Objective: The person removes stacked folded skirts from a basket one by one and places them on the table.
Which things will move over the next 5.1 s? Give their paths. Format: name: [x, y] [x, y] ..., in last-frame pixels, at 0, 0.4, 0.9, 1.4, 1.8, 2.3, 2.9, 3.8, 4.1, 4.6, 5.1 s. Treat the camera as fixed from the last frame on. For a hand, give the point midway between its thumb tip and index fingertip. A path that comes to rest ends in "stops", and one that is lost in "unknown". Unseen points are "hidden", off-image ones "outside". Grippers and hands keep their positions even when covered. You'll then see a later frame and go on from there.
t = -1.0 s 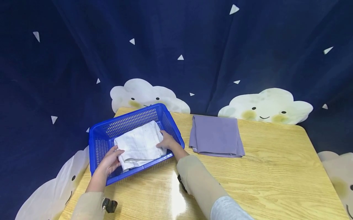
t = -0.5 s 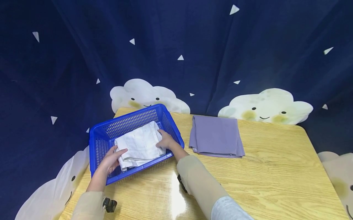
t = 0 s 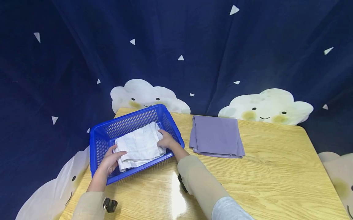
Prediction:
folded white skirt: [140, 147] [140, 147] [139, 146] [139, 142] [138, 139] [141, 135] [147, 133] [161, 130] [166, 131] [174, 134] [182, 136]
left hand: [122, 148] [121, 149] [121, 148] [120, 144] [119, 142] [121, 137] [128, 133] [140, 129] [145, 129] [153, 130] [160, 131]
right hand: [160, 137] [160, 137] [159, 136] [159, 132] [159, 129] [163, 126] [171, 123] [185, 123] [190, 124] [199, 128] [207, 132]

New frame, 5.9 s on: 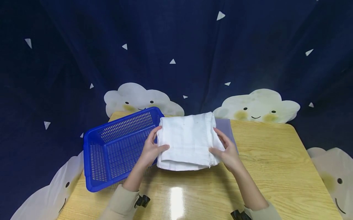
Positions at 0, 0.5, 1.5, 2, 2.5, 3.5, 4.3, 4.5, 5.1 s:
folded white skirt: [189, 142] [195, 148] [206, 157] [210, 162] [212, 167] [213, 175] [214, 179] stops
left hand: [167, 136] [174, 140] [186, 147] [190, 152] [192, 157] [194, 165] [195, 170] stops
right hand: [213, 139] [220, 145] [231, 156] [234, 161] [235, 166] [235, 175] [236, 180] stops

